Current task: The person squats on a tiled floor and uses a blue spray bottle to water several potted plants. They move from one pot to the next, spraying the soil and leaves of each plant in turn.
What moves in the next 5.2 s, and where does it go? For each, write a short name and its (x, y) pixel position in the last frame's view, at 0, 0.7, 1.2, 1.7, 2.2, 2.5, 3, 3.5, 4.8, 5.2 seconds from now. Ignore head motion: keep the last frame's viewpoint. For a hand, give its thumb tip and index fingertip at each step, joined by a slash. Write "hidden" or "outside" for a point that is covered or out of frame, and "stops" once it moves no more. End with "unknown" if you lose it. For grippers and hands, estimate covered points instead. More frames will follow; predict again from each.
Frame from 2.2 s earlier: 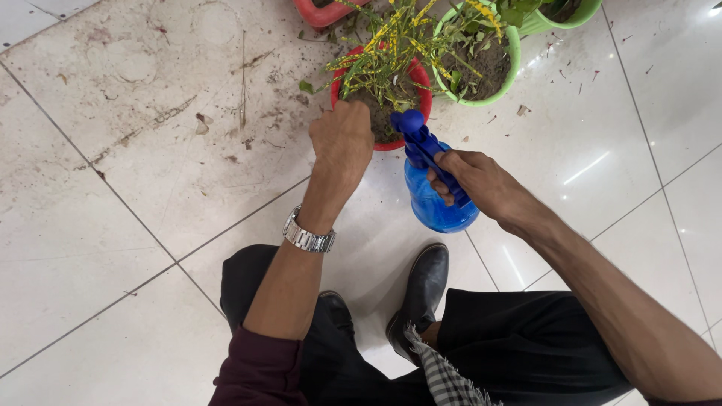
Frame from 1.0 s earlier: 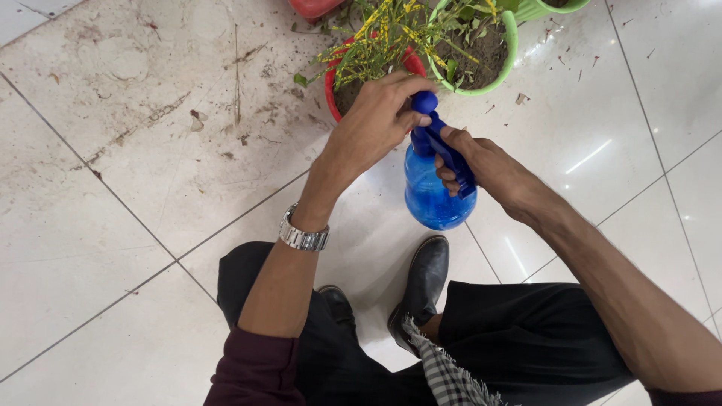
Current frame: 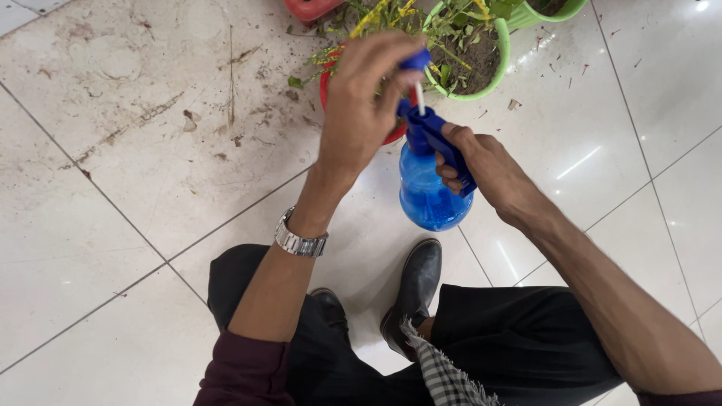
blue pump spray bottle: (433, 169) (437, 162) (454, 169) (435, 171) (431, 169) (430, 171) (430, 167) (429, 169) (442, 166) (438, 169)
left hand: (420, 79)/(419, 53) (444, 100)/(448, 63) (370, 98)/(375, 95) (357, 114)/(349, 119) (353, 111)/(348, 114) (355, 111)/(348, 113) (355, 112)/(348, 113) (351, 114)/(345, 114) (353, 121)/(347, 117) (354, 122)/(346, 115)
right hand: (451, 125)/(440, 162) (463, 111)/(452, 153) (454, 129)/(450, 166) (451, 128)/(444, 166) (442, 134)/(436, 168) (438, 134)/(433, 169) (439, 133)/(432, 168) (438, 134)/(431, 170) (458, 123)/(453, 160) (454, 127)/(451, 164)

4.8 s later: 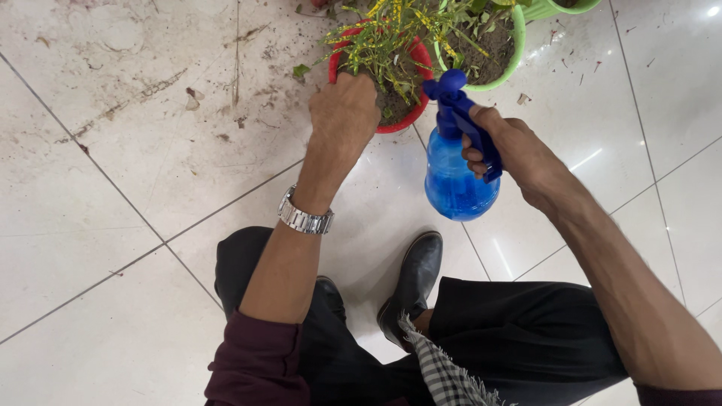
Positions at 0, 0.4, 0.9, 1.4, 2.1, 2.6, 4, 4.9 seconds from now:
blue pump spray bottle: (459, 157) (455, 159) (441, 157) (428, 157) (451, 168) (449, 163) (413, 160) (453, 168)
right hand: (480, 113)/(471, 151) (476, 117)/(469, 155) (461, 118)/(453, 154) (451, 117)/(443, 155) (461, 124)/(456, 161) (474, 113)/(461, 152) (426, 126)/(421, 156) (462, 126)/(455, 160)

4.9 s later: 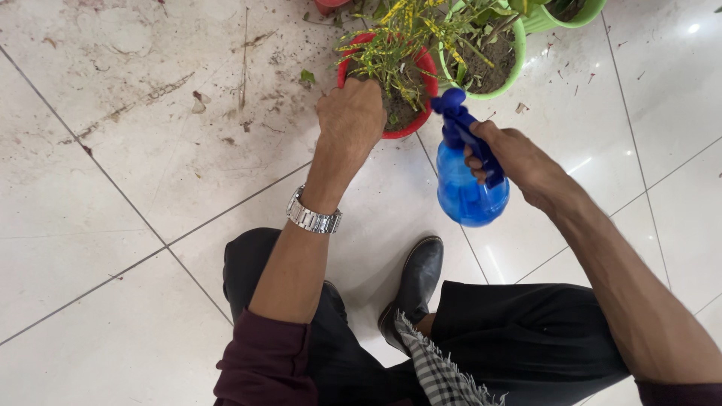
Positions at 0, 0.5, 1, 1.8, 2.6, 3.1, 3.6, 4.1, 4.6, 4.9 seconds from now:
blue pump spray bottle: (468, 167) (464, 159) (459, 150) (456, 145) (464, 166) (441, 159) (441, 155) (437, 156) (446, 164) (452, 151)
right hand: (477, 126)/(470, 160) (476, 117)/(468, 151) (469, 115)/(460, 151) (470, 108)/(462, 141) (464, 123)/(461, 161) (473, 107)/(461, 145) (460, 117)/(451, 144) (449, 117)/(444, 153) (456, 124)/(446, 157) (466, 110)/(457, 141)

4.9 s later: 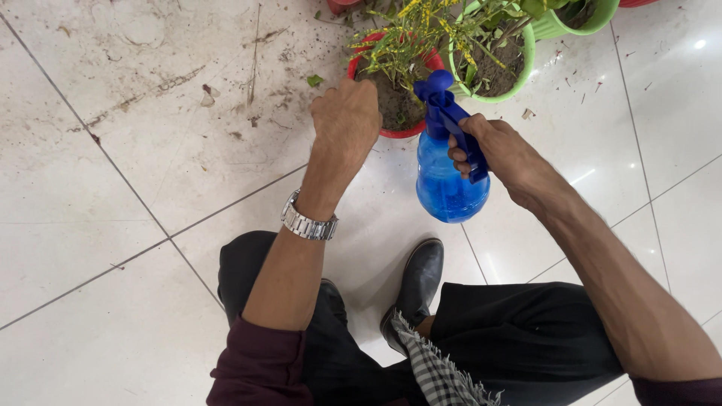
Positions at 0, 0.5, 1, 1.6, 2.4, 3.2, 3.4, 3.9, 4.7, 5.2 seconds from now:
blue pump spray bottle: (449, 157) (448, 153) (453, 152) (429, 178) (453, 213) (450, 182) (444, 170) (445, 180) (453, 188) (448, 175)
left hand: (371, 111)/(364, 106) (372, 112)/(364, 106) (373, 111)/(365, 105) (376, 108)/(369, 104) (376, 101)/(371, 98) (358, 66)/(347, 55) (359, 68)/(346, 58) (358, 87)/(354, 75) (349, 80)/(342, 69) (347, 78)/(338, 64)
right hand: (464, 116)/(454, 147) (462, 112)/(455, 151) (464, 115)/(453, 148) (432, 141)/(429, 176) (466, 174)/(446, 197) (482, 136)/(464, 176) (461, 128)/(450, 160) (449, 127)/(443, 160) (448, 142)/(451, 178) (449, 125)/(444, 160)

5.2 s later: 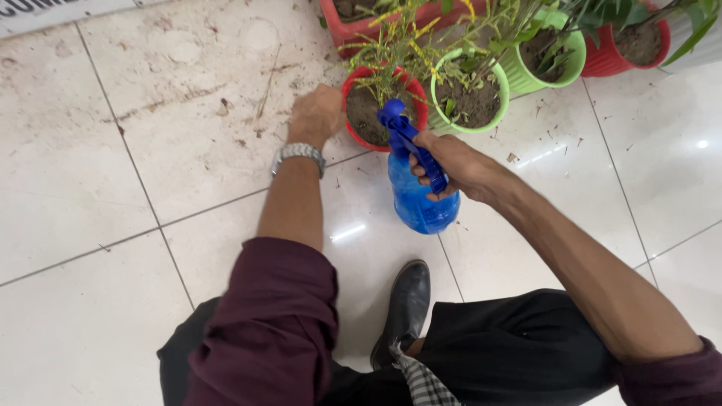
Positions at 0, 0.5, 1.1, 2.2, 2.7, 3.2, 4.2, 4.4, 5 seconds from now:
blue pump spray bottle: (420, 175) (426, 173) (433, 178) (434, 163) stops
left hand: (339, 113)/(332, 104) (330, 115)/(327, 110) (346, 110)/(343, 102) (346, 107)/(342, 106) (353, 109)/(343, 107) (353, 97)/(346, 86) (349, 102)/(340, 93) (349, 105)/(341, 96) (353, 130)/(347, 142)
right hand: (415, 130)/(416, 162) (417, 130)/(416, 163) (424, 136)/(428, 169) (435, 125)/(431, 159) (431, 125)/(429, 160) (433, 126)/(430, 160) (426, 123)/(427, 162) (428, 123)/(425, 158) (436, 121)/(436, 160)

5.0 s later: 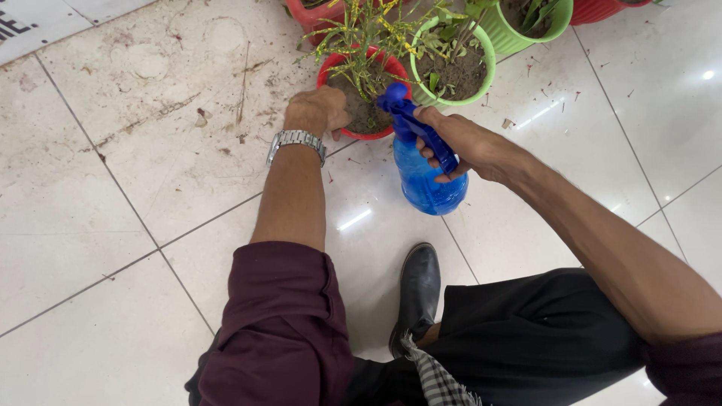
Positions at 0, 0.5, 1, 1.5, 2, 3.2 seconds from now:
blue pump spray bottle: (425, 157) (464, 150) (460, 150) (461, 154) (479, 153) (479, 146)
left hand: (340, 123)/(335, 137) (374, 144)/(374, 141) (427, 125)/(422, 118) (431, 114)/(425, 105) (425, 110)/(419, 109) (408, 108)/(400, 101)
right hand: (421, 108)/(425, 149) (472, 93)/(467, 129) (471, 96)/(464, 131) (482, 106)/(461, 140) (495, 103)/(475, 133) (494, 99)/(479, 134)

